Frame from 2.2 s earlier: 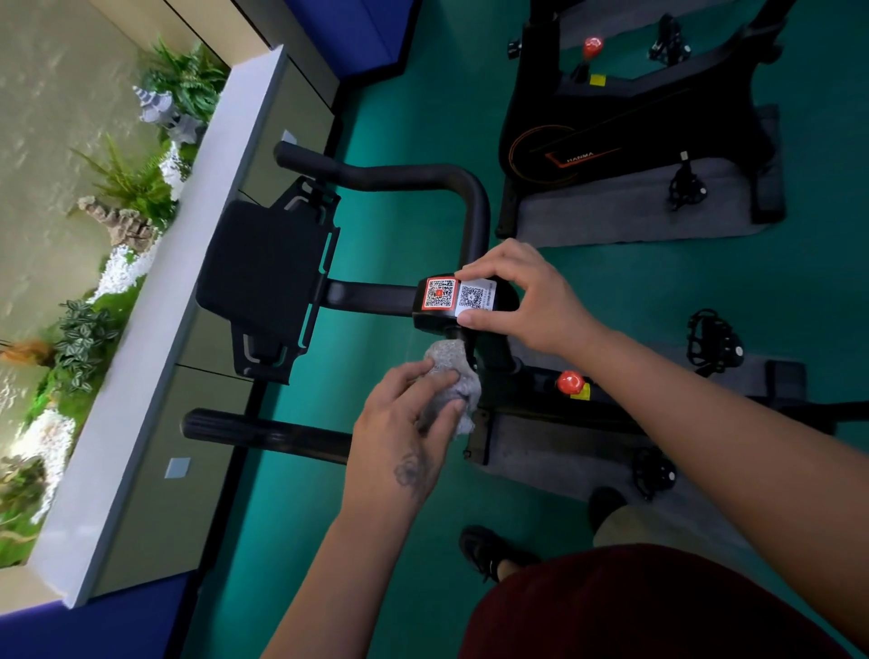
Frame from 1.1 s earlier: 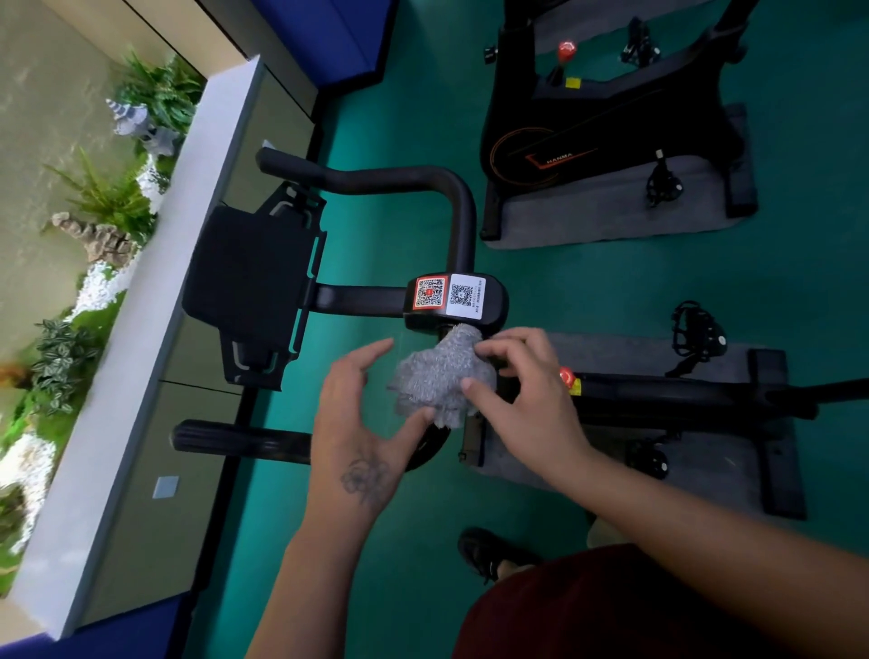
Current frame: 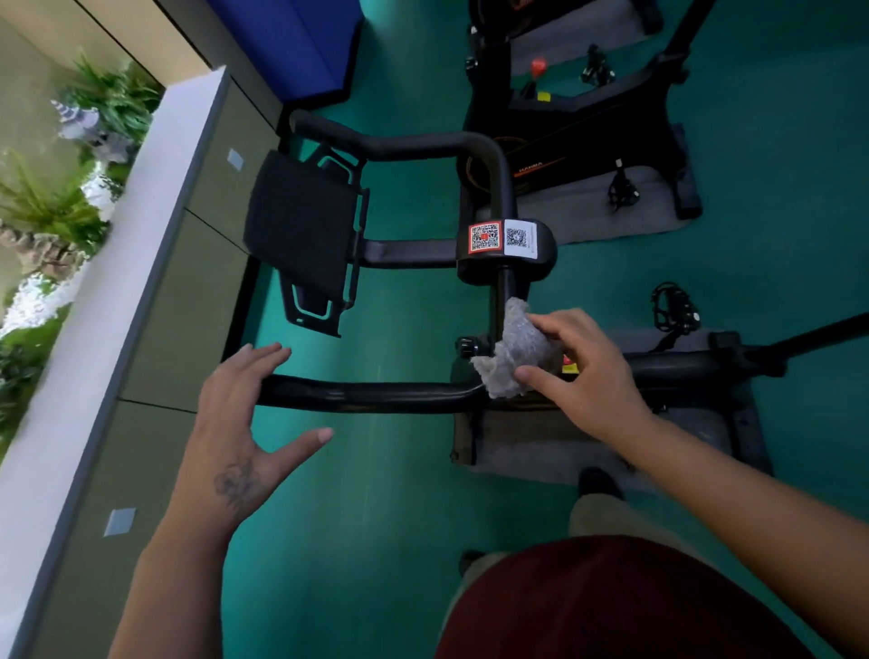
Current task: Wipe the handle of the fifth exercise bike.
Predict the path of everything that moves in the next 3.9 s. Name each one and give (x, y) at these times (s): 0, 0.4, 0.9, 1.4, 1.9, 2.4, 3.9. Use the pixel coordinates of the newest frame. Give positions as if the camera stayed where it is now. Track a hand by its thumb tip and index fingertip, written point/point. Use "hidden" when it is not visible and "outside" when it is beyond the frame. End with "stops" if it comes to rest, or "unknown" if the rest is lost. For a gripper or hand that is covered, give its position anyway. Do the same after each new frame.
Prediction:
gray cleaning cloth: (517, 353) (485, 389) (421, 409) (350, 405) (278, 400) (218, 416) (90, 495)
left hand: (331, 433)/(293, 356) (331, 437)/(297, 357) (325, 448)/(254, 345) (311, 471)/(233, 362) (298, 477)/(212, 367) (260, 495)/(181, 403) (46, 507)/(76, 489)
right hand: (518, 370)/(525, 322) (502, 408)/(490, 362) (420, 432)/(426, 372) (349, 430)/(359, 372) (272, 423)/(291, 364) (212, 427)/(216, 383) (97, 486)/(90, 459)

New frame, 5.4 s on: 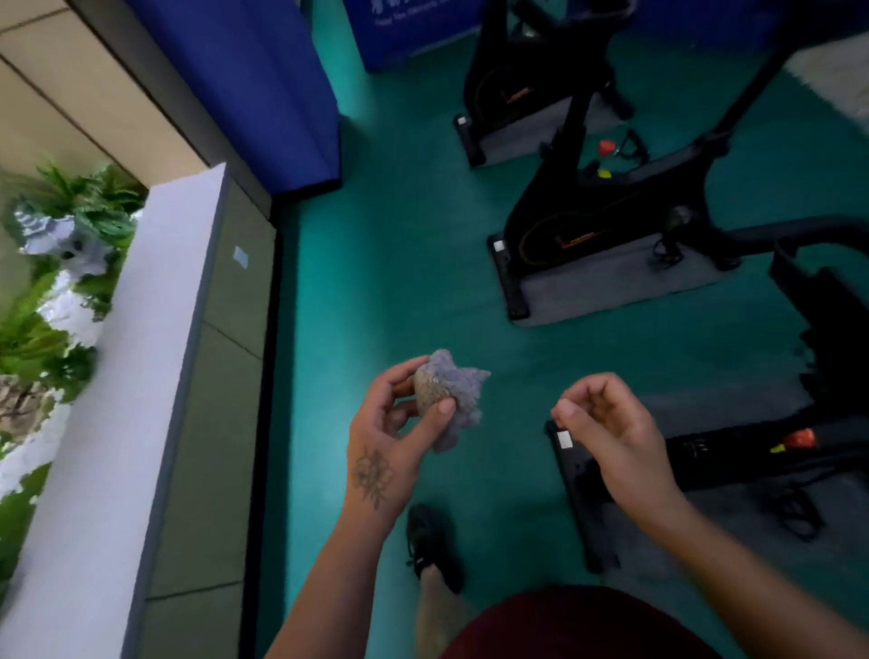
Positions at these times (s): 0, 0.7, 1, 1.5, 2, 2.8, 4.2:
gray cleaning cloth: (449, 393) (516, 239) (585, 185) (765, 82) (817, 95) outside (715, 171)
left hand: (447, 400)/(423, 362) (507, 248)/(521, 213) (572, 190)/(597, 158) (733, 97)/(787, 59) (785, 90)/outside outside outside
right hand: (561, 404)/(568, 407) (606, 305)/(618, 308) (656, 253)/(651, 269) (748, 76)/(824, 87) (807, 85)/(854, 101) outside (732, 187)/(709, 179)

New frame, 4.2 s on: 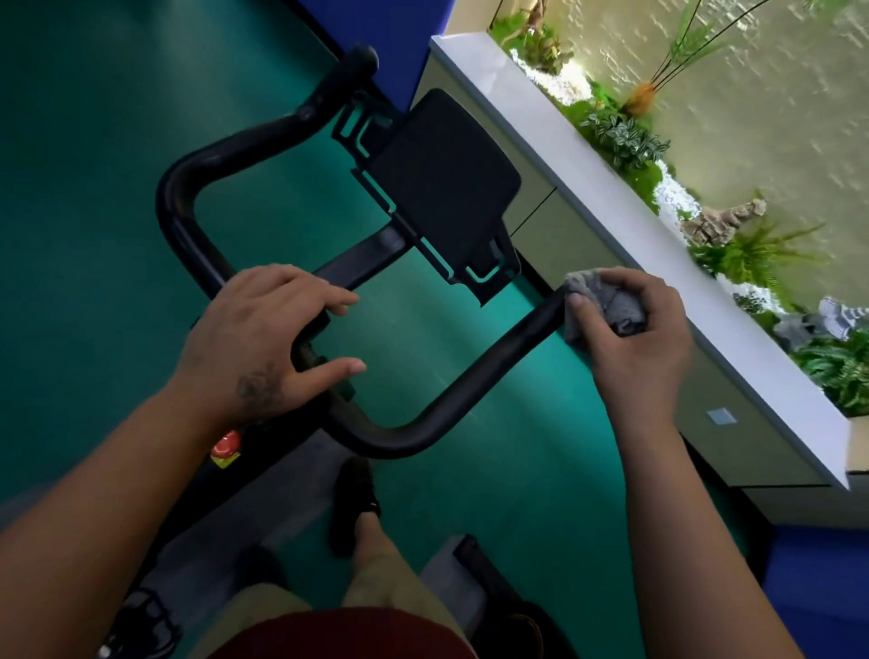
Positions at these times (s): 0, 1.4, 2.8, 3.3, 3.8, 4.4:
gray cleaning cloth: (604, 303) (502, 378) (402, 450) (394, 448) (368, 440) (334, 415)
left hand: (359, 363)/(348, 302) (353, 355)/(338, 309) (343, 372)/(344, 328) (317, 401)/(319, 311) (291, 418)/(296, 292) (304, 428)/(291, 292)
right hand: (581, 299)/(608, 280) (493, 363)/(492, 350) (387, 459)/(390, 422) (374, 459)/(382, 419) (341, 449)/(351, 412) (303, 401)/(322, 380)

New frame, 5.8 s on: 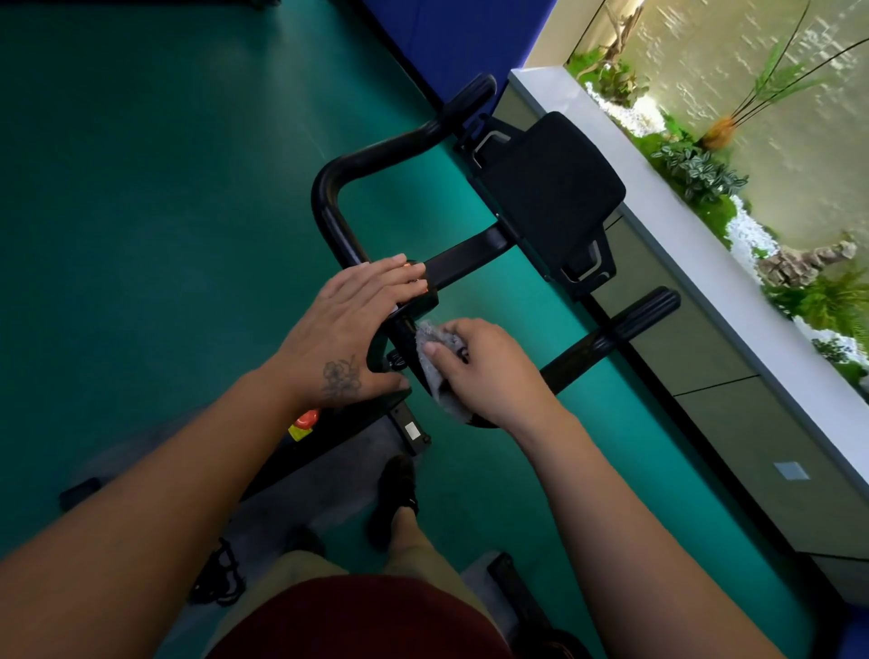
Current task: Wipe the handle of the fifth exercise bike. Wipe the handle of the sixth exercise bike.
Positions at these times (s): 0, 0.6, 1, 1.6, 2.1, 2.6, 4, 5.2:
gray cleaning cloth: (441, 364) (532, 397) (599, 340) (491, 406) (485, 399) (428, 404) outside outside
left hand: (415, 376)/(417, 273) (414, 375)/(419, 273) (415, 373)/(418, 273) (418, 371)/(423, 275) (412, 388)/(394, 301) (360, 455)/(303, 385) outside outside
right hand: (428, 341)/(439, 353) (528, 383)/(528, 375) (594, 322)/(606, 316) (494, 401)/(492, 390) (478, 391)/(473, 376) (409, 402)/(409, 379) outside outside

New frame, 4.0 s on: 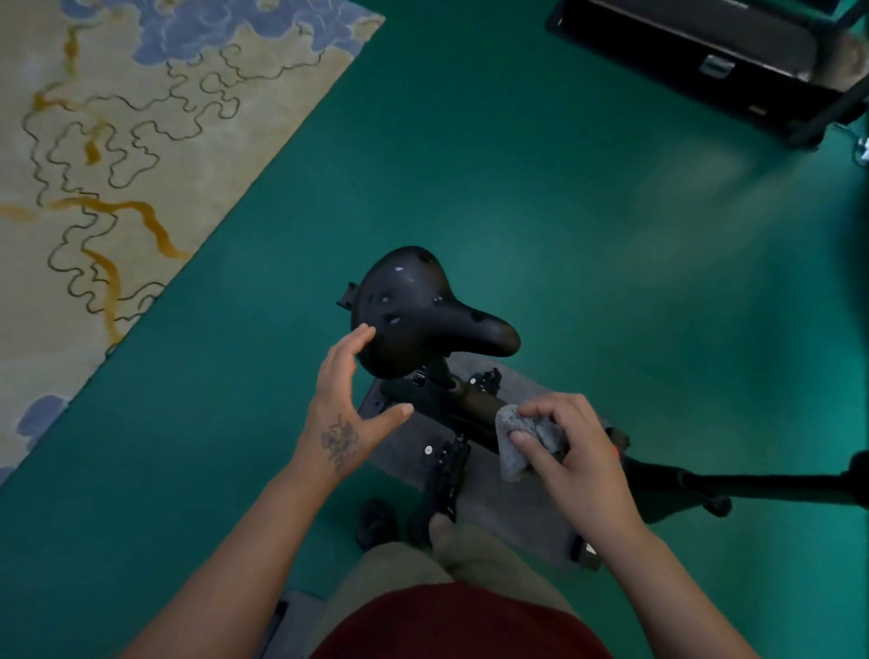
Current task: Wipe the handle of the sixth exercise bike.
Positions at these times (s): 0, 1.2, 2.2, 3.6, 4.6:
gray cleaning cloth: (524, 438) (474, 315) (456, 309) (460, 288) (420, 249)
left hand: (411, 402)/(375, 330) (411, 351)/(352, 307) stops
right hand: (518, 438)/(521, 419) (466, 324)/(466, 302) (452, 321)/(453, 297) (456, 297)/(452, 279) (425, 260)/(407, 241)

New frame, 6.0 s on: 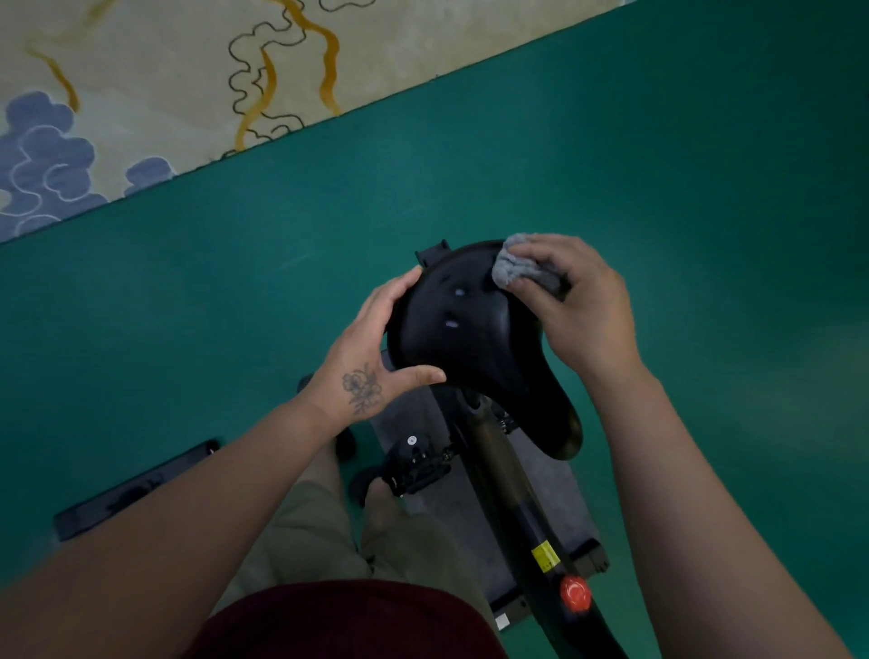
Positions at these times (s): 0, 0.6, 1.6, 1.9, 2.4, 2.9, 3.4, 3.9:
gray cleaning cloth: (521, 265) (493, 260) (445, 257) (477, 283) (439, 261) (418, 276) (439, 269) (440, 256)
left hand: (447, 374)/(417, 276) (448, 372)/(418, 275) (448, 374)/(415, 276) (447, 373)/(417, 273) (442, 366)/(418, 276) (428, 265)/(436, 209) (431, 250)/(450, 227) (442, 285)/(445, 257)
right hand: (514, 279)/(514, 252) (489, 272)/(485, 244) (439, 262)/(442, 240) (474, 300)/(469, 271) (425, 273)/(438, 244) (458, 283)/(447, 280) (496, 373)/(543, 311) (481, 366)/(526, 298)

